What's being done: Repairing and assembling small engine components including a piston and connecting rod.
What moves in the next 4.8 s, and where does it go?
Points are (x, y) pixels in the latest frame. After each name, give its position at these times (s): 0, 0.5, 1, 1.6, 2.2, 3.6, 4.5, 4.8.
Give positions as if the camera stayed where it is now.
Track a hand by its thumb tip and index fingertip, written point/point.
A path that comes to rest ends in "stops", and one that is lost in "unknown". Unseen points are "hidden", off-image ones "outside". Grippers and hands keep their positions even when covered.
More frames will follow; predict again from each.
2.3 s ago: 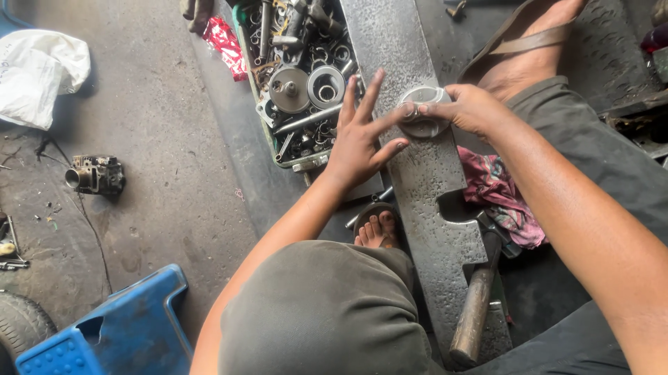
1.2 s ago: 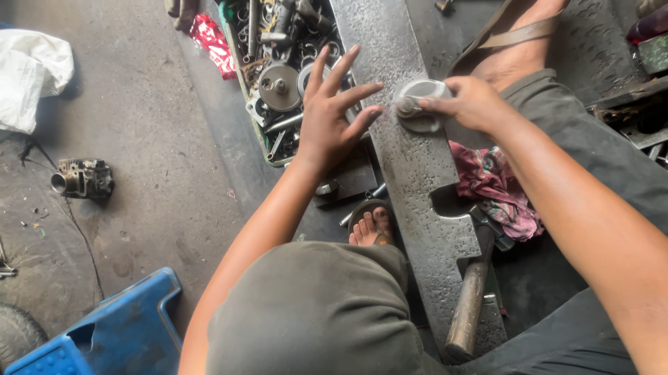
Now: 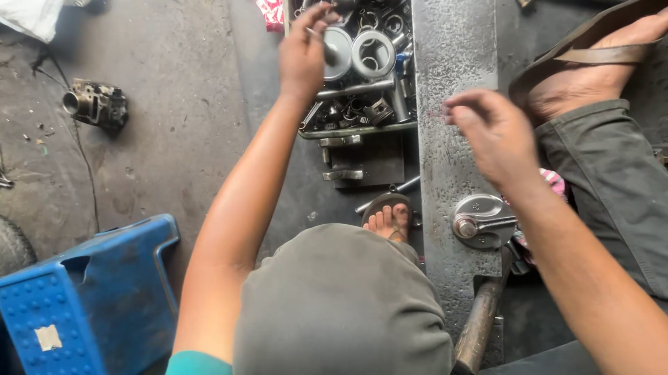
crankshaft half with empty pin hole: (330, 52) (508, 80) (484, 87) (496, 114) stops
pink patterned rag: (550, 187) (550, 187) (550, 187) (539, 225) outside outside outside hidden
left hand: (330, 28)/(332, 9) (386, 14)/outside (372, 36)/(393, 24) (465, 43)/(482, 35) (507, 168)/(575, 99) outside outside outside
right hand: (459, 110)/(452, 104) (536, 45)/(487, 66) (508, 76)/(519, 89) (535, 203)/(536, 204) (656, 227)/(644, 209) outside outside outside

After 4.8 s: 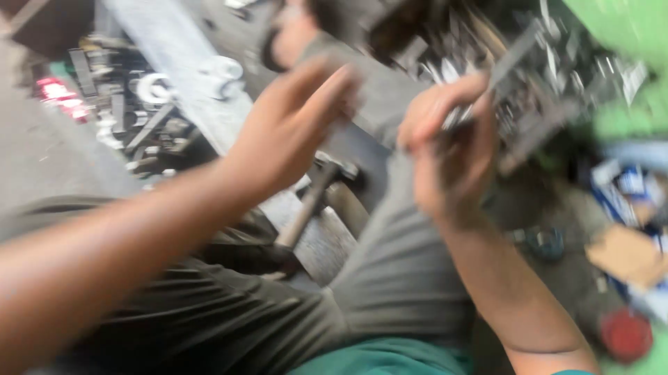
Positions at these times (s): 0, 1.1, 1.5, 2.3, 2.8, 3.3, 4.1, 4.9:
bunch of steel marking punches: (459, 118) (290, 252) (296, 245) (276, 234) (277, 215) (276, 232) (287, 223) (278, 224)
left hand: (345, 89)/(358, 99) (227, 246)/(264, 214) (232, 242)/(278, 212) (232, 241)/(285, 232) (276, 225)/(289, 214) (281, 239)/(293, 225) (283, 230)/(298, 218) (263, 223)/(283, 209)
right hand: (425, 134)/(434, 121) (216, 267)/(238, 252) (229, 263)/(244, 246) (258, 237)/(249, 230) (277, 210)/(267, 217) (283, 223)/(269, 222) (280, 243)/(245, 198) (269, 261)/(238, 193)

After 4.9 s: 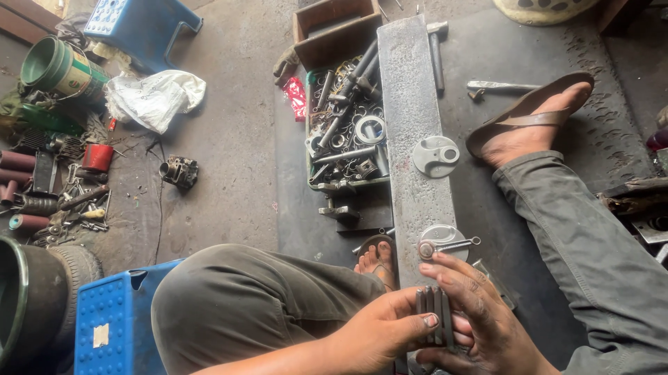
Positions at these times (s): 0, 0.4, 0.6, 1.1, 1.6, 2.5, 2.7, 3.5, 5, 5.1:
bunch of steel marking punches: (434, 316) (429, 314) (432, 319) (438, 325) (436, 328) (440, 336) (440, 335) (434, 325) outside outside
left hand: (434, 315)/(457, 313) (428, 310)/(448, 307) (421, 298)/(455, 316) (401, 281)/(457, 318) (398, 278)/(455, 307) (435, 349)/(466, 344) (429, 347)/(467, 342) (435, 341)/(459, 333) outside outside
right hand: (420, 357)/(438, 279) (419, 353)/(428, 280) (420, 355)/(430, 283) (421, 358)/(444, 298) (418, 365)/(437, 304) (431, 345)/(427, 293) (429, 341)/(426, 285) (430, 338)/(433, 314) outside outside

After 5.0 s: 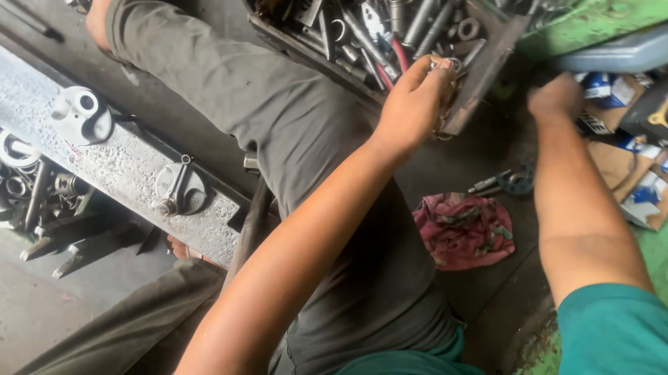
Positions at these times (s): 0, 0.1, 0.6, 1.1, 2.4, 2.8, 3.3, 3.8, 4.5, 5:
bunch of steel marking punches: (441, 66) (424, 66) (436, 64) (436, 66) hidden hidden hidden hidden hidden hidden
small black punch case: hidden hidden hidden (557, 105) (478, 80) (468, 83) (467, 72) (457, 77) (164, 324) outside
few spare steel punches: hidden hidden hidden hidden (533, 93) (506, 70) (473, 64) (465, 70) hidden hidden
few spare steel punches: hidden hidden hidden hidden hidden hidden hidden hidden (186, 282) (145, 276)
left hand: (446, 65)/(453, 76) (436, 63)/(445, 76) (448, 55)/(451, 77) (451, 59)/(450, 79) (474, 98)/(475, 62) (477, 105)/(483, 64) (473, 91)/(473, 51) (461, 98)/(465, 58) (191, 346)/(156, 295) outside/(68, 361)
right hand: (531, 86)/(553, 79) (531, 92)/(547, 89) (541, 100)/(548, 101) (542, 109)/(561, 101) (527, 98)/(536, 92) (510, 80)/(523, 59) (543, 59)/(547, 47) (539, 85)/(541, 80) (213, 277)/(179, 245) (122, 250)/(95, 217)

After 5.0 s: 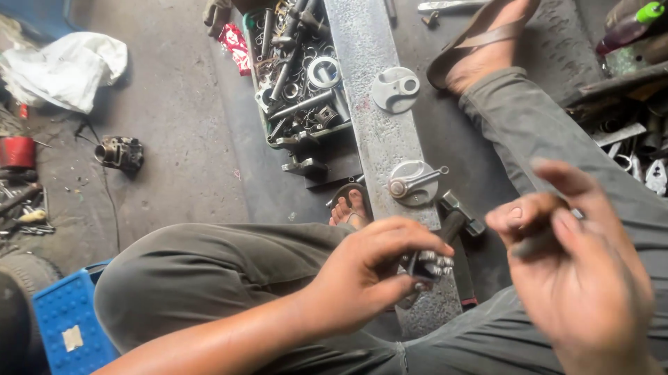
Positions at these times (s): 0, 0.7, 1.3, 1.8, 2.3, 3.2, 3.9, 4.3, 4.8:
bunch of steel marking punches: hidden hidden hidden hidden hidden outside outside outside (343, 131)
small black punch case: (426, 266) (388, 248) (408, 257) (409, 265) (480, 277) outside outside outside hidden
few spare steel punches: (536, 243) (398, 248) (415, 254) hidden hidden hidden hidden hidden hidden
left hand: (421, 287)/(443, 252) (391, 265)/(407, 224) (403, 277)/(418, 237) (406, 283)/(415, 243) (473, 313)/(500, 271) outside outside outside (340, 149)/(343, 145)
right hand: (558, 220)/(532, 184) (397, 265)/(395, 231) (426, 269)/(428, 248) (420, 263)/(424, 248) (628, 283)/(589, 265) outside outside outside (528, 200)/(505, 190)

